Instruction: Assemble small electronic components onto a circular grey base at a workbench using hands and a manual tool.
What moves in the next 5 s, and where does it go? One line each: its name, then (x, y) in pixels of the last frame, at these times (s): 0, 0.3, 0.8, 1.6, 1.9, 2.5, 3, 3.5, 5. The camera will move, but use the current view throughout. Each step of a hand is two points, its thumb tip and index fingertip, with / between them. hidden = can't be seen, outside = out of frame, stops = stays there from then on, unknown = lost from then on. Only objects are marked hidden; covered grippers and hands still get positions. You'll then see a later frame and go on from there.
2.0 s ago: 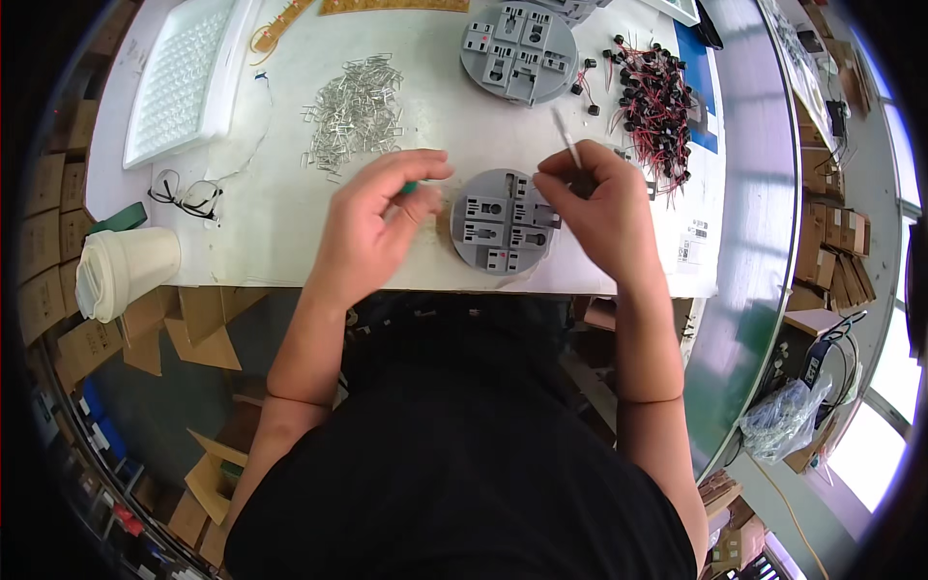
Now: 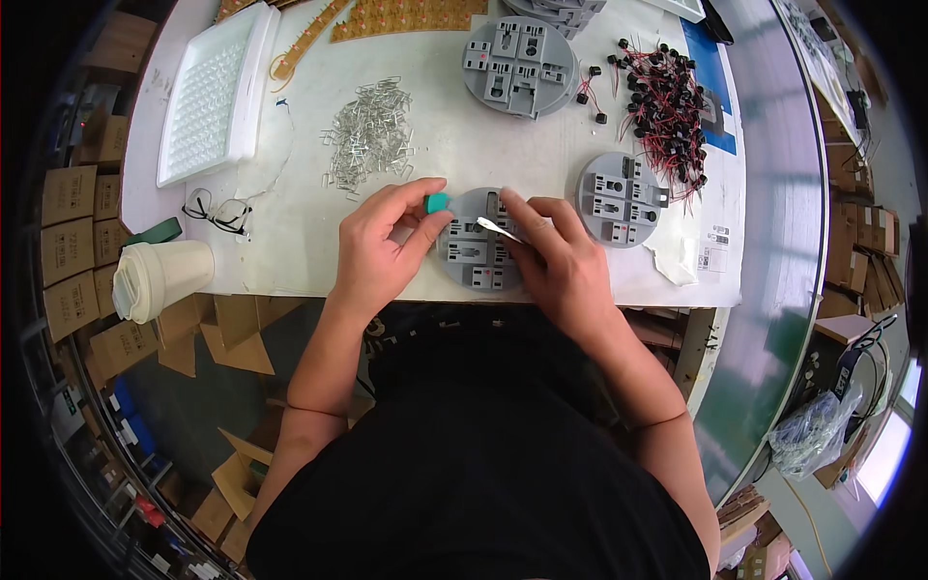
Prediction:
round grey plastic base: (483, 241) (485, 239) (492, 253) (499, 221) (493, 205) (493, 205) (493, 205) (493, 205) (470, 222)
metal tweezers: (503, 232) (497, 235) (491, 262) (691, 148) (630, 222) (598, 237) (600, 227) (609, 241) (617, 281)
green terminal block: (436, 202) (452, 201) (495, 218) (502, 180) (502, 180) (502, 180) (502, 180) (502, 180) hidden
black buzzer with wires: hidden hidden hidden (633, 163) (560, 230) (529, 235) (537, 234) (532, 245) hidden
left hand: (446, 217)/(446, 185) (462, 213)/(456, 184) (496, 232)/(500, 203) (529, 256)/(523, 159) (529, 253)/(526, 218) (508, 246)/(504, 240) (507, 244)/(497, 240) (516, 247)/(518, 250) (511, 263)/(474, 173)
right hand: (512, 243)/(497, 205) (510, 249)/(502, 209) (507, 257)/(515, 241) (638, 167)/(633, 161) (566, 235)/(557, 218) (526, 250)/(529, 228) (538, 239)/(539, 226) (529, 264)/(535, 239) (595, 266)/(584, 250)

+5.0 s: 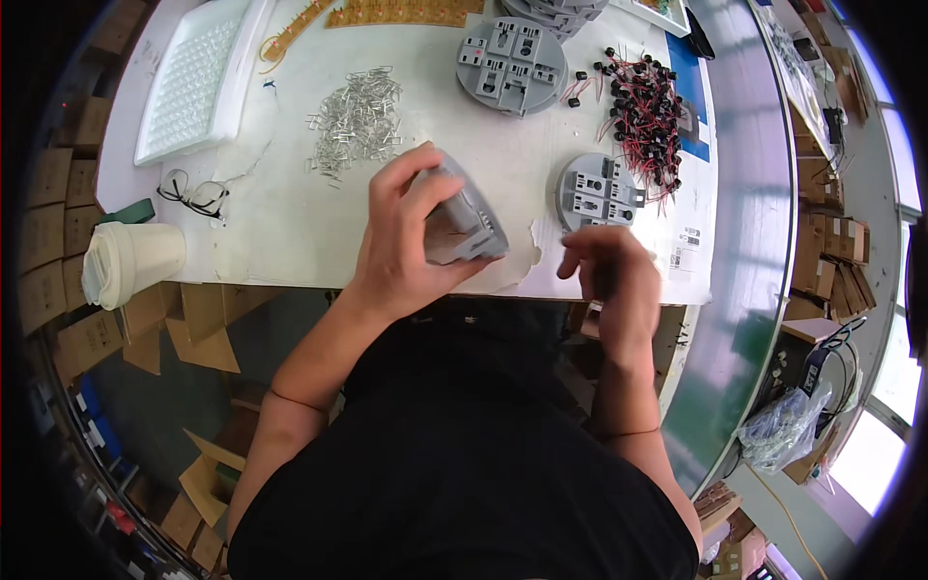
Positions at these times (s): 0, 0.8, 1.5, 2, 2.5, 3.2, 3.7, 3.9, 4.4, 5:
round grey plastic base: (461, 210) (484, 219) (485, 220) (482, 224) (477, 225) (474, 226) (495, 236) (495, 235) (476, 236) (534, 249)
metal tweezers: (597, 275) (494, 231) (491, 230) (486, 231) (482, 232) (479, 228) (486, 280) (494, 255) (473, 238) (469, 314)
left hand: (492, 257)/(469, 162) (475, 280)/(465, 168) (473, 275)/(469, 167) (476, 279)/(473, 167) (475, 278)/(475, 170) (477, 278)/(474, 169) (439, 249)/(449, 179) (443, 241)/(460, 178) (443, 243)/(467, 189) (427, 237)/(433, 214)
right hand: (577, 260)/(566, 245) (507, 237)/(536, 242) (505, 238)/(532, 243) (508, 242)/(524, 239) (510, 247)/(516, 241) (523, 246)/(527, 244) (484, 277)/(509, 270) (502, 270)/(533, 277) (490, 248)/(536, 270) (516, 263)/(536, 221)

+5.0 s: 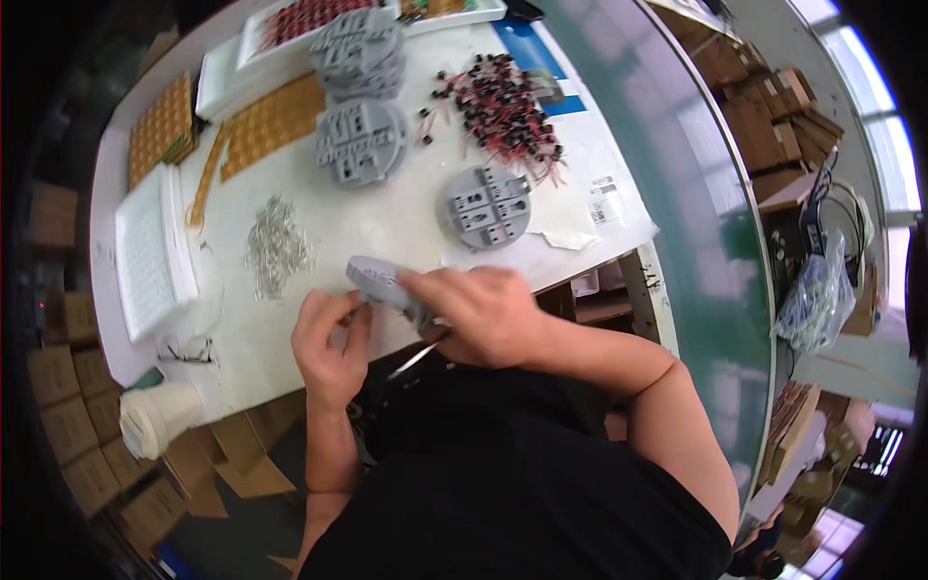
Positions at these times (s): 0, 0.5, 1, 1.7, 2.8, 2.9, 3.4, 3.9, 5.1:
round grey plastic base: (392, 290) (508, 306) (624, 320) stops
round grey plastic base: (487, 206) (487, 206) (417, 278) (401, 279) (401, 279) (401, 279) (401, 279) (403, 274) (403, 291)
metal tweezers: (416, 358) (436, 293) (453, 242) (511, 187) (487, 258) (488, 262) (469, 266) (441, 313) (411, 158)
green terminal block: hidden hidden (376, 254) (357, 261) (397, 289) (396, 290) (388, 295) hidden (377, 255)
black buzzer with wires: hidden hidden hidden (458, 213) (436, 278) (434, 282) (444, 276) (447, 267) (445, 287)
left hand: (366, 312)/(358, 292) (351, 303)/(352, 284) (422, 307)/(390, 245) (396, 278)/(368, 242) (416, 294)/(417, 279) (418, 296)/(420, 279) (403, 295)/(397, 290) (417, 306)/(372, 251) (432, 324)/(392, 257)
right hand: (440, 299)/(427, 258) (680, 121)/(686, 121) (463, 241)/(488, 237) (462, 210)/(456, 200) (435, 289)/(433, 269) (434, 293)/(431, 274) (459, 278)/(447, 263) (468, 291)/(453, 276) (397, 211)/(392, 197)

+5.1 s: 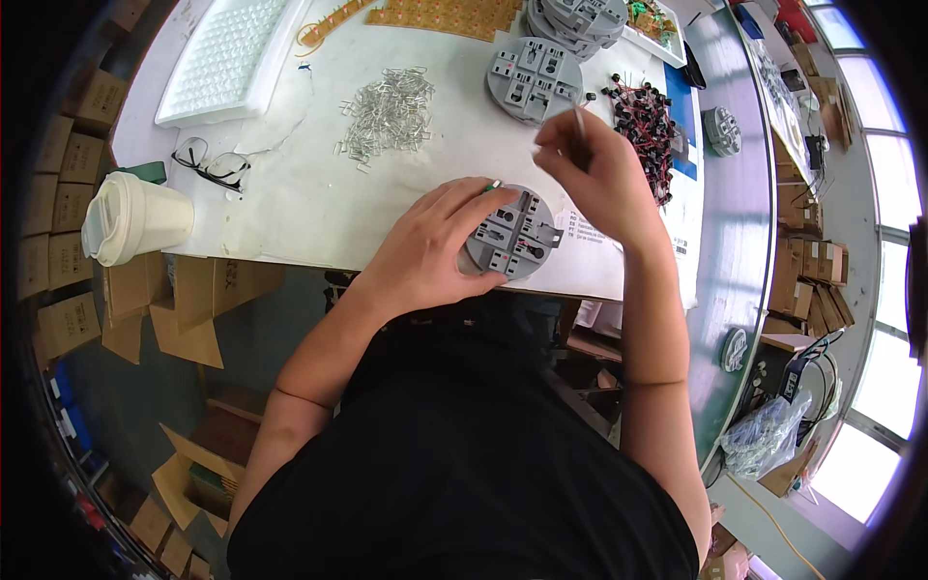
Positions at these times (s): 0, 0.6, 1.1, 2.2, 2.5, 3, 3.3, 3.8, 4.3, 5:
round grey plastic base: (508, 232) (520, 230) (518, 230) (521, 230) (521, 231) (521, 231) (519, 231) (539, 235) stops
metal tweezers: (580, 128) (575, 163) (567, 162) (575, 176) (572, 174) (567, 170) (576, 176) (585, 180) (610, 120) (625, 242)
green terminal block: (492, 186) hidden hidden (494, 215) (493, 216) (493, 214) (492, 212) (524, 200) (533, 206) hidden
black buzzer with wires: (535, 251) (548, 245) (547, 245) (549, 247) (549, 248) (550, 248) (549, 247) (561, 251) stops
black buzzer with wires: (590, 96) (590, 96) (590, 96) (590, 96) (590, 96) (590, 96) (590, 96) (590, 96) (590, 96) (575, 209)
left hand: (497, 277)/(510, 196) (506, 274)/(521, 203) (506, 273)/(521, 206) (500, 272)/(522, 203) (502, 273)/(523, 204) (501, 273)/(523, 203) (502, 270)/(520, 200) (529, 216)/(523, 198) (534, 219)/(541, 194) (566, 210)/(556, 196)
right hand: (537, 160)/(539, 146) (540, 199)/(557, 179) (537, 198)/(553, 181) (539, 205)/(540, 201) (540, 208)/(541, 203) (536, 206)/(541, 202) (542, 200)/(543, 203) (563, 192)/(558, 197) (589, 136)/(593, 128) (575, 220)/(581, 204)

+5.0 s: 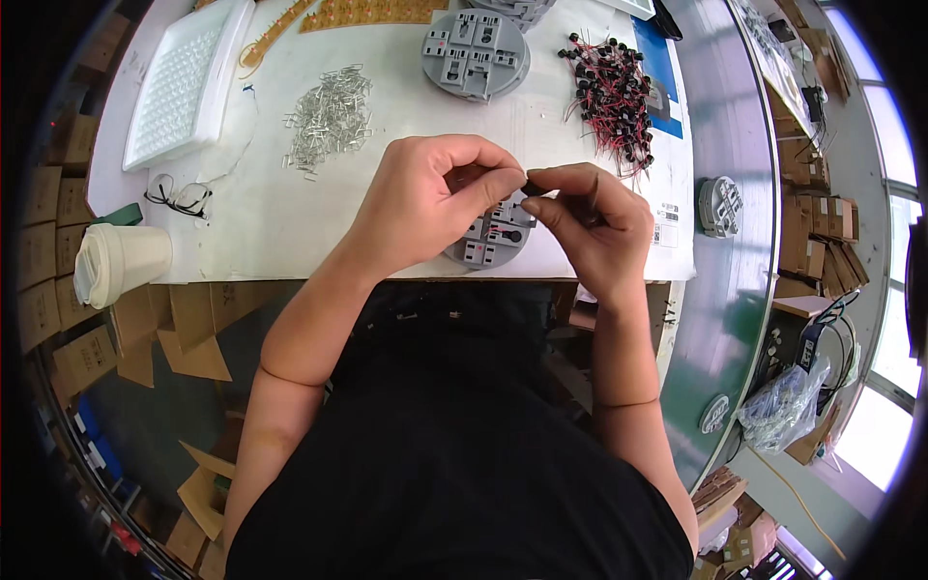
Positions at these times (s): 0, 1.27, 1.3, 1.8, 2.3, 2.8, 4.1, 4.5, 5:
round grey plastic base: (490, 225) (490, 225) (490, 225) (455, 195) (458, 204) (470, 205) (489, 198) stops
stack of round grey bases: (719, 207) (719, 207) (719, 207) (718, 252) (738, 237) outside hidden hidden hidden
metal tweezers: (592, 217) (618, 182) (617, 182) hidden hidden hidden (486, 209) (483, 211) (474, 207)
green terminal block: hidden (510, 186) (510, 186) (478, 214) (489, 219) (507, 217) hidden hidden hidden
black buzzer with wires: hidden (577, 167) (579, 161) (541, 141) stops
left hand: (518, 190)/(509, 176) (496, 217)/(491, 174) (497, 221)/(496, 172) (446, 248)/(453, 166) (448, 262)/(421, 150) (475, 266)/(455, 151) (493, 263)/(463, 157) stops
right hand: (532, 199)/(535, 181) (562, 184)/(567, 169) (563, 174)/(569, 162) (697, 231)/(739, 225) (705, 244)/(747, 222) (356, 32)/outside (509, 217)/(535, 227) (507, 220)/(532, 225) (511, 217)/(523, 220)

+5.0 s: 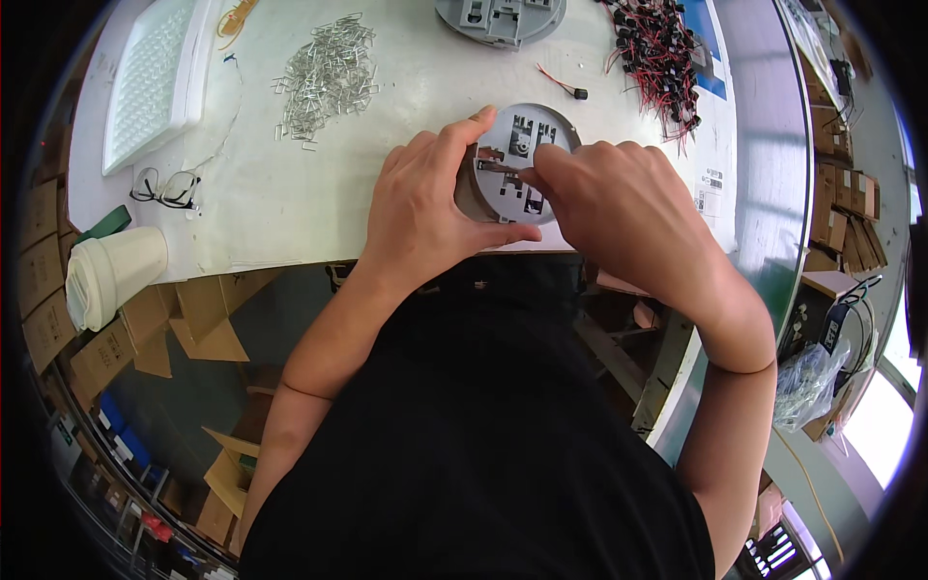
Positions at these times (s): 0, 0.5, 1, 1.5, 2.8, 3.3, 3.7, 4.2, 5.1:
round grey plastic base: (523, 162) (523, 169) (560, 185) (781, 193) (822, 294) stops
round grey plastic base: (500, 12) (500, 12) (500, 12) (500, 12) (466, 175) (472, 150) stops
metal tweezers: (506, 170) (509, 170) (520, 193) hidden (605, 84) (606, 200) (612, 195) (566, 196) (510, 160)
black buzzer with wires: (580, 93) (580, 93) (580, 93) (580, 93) (579, 96) (536, 185) (521, 194) (521, 180) hidden
left hand: (537, 233)/(491, 115) (537, 235)/(492, 115) (478, 197)/(474, 130) (460, 152)/(468, 137) (480, 219)/(484, 121) (504, 182)/(500, 153) (505, 192)/(494, 183) (487, 188)/(476, 184) (490, 197)/(469, 165)
right hand: (549, 183)/(563, 186) (560, 185)/(568, 190) (525, 220)/(528, 173) (801, 203)/(802, 210) (590, 110)/(589, 87) (536, 193)/(542, 168) (519, 207)/(528, 181) (527, 182)/(531, 164) (539, 172)/(529, 157)

